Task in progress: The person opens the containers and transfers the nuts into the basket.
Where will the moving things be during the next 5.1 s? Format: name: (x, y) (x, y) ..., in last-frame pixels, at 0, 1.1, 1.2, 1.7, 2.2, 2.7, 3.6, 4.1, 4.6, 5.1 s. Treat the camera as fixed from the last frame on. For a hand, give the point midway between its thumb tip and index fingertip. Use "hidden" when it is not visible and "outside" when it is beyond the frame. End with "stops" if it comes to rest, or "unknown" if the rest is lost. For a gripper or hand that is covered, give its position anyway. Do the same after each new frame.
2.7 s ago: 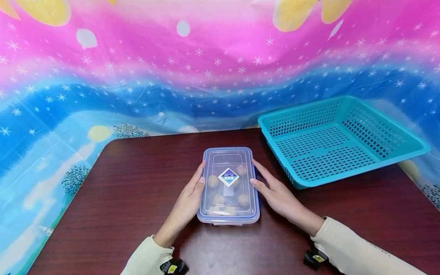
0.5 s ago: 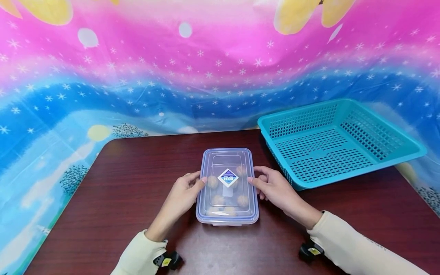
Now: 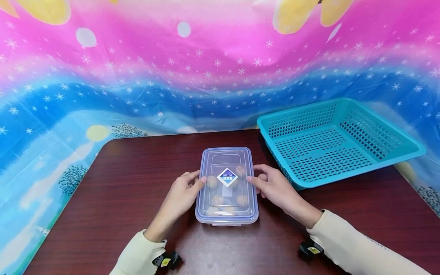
clear plastic lid with blue trim: (227, 183) (227, 178) (227, 176) (224, 164) (225, 156) (224, 168) (201, 172) (183, 173) (169, 176) (165, 177)
left hand: (206, 176) (204, 170) (204, 170) (201, 165) (198, 165) (196, 167) (174, 166) (157, 166) (145, 169) (142, 174)
right hand: (252, 173) (253, 167) (253, 165) (253, 163) (256, 160) (256, 164) (233, 168) (213, 160) (195, 161) (189, 169)

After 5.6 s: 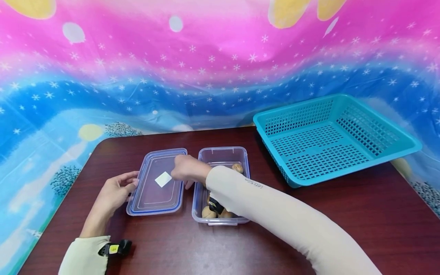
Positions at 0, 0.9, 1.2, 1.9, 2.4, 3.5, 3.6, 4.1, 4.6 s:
left hand: (139, 178) (139, 181) (141, 176) (170, 168) (192, 175) (209, 195) stops
right hand: (178, 175) (177, 177) (178, 173) (192, 167) (207, 170) (214, 192) (214, 193) (211, 200) (213, 203)

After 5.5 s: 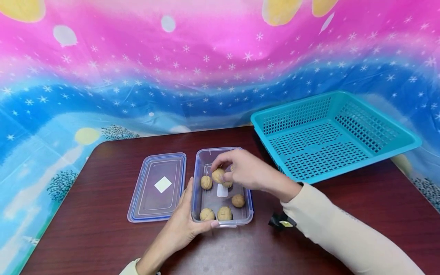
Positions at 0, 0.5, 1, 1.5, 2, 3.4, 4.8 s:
walnut: (219, 176) (248, 133) (271, 118) (274, 130) (278, 141) stops
right hand: (219, 175) (248, 132) (272, 116) (275, 128) (278, 139) (275, 123) (217, 189)

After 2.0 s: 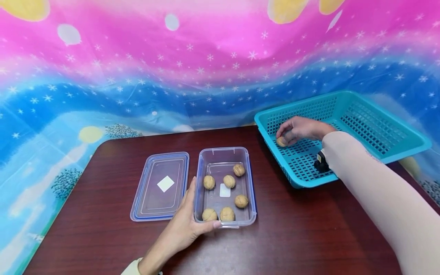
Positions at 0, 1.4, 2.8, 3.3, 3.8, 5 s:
right hand: (282, 140) (279, 123) (220, 190) (214, 199) (211, 209) (210, 216)

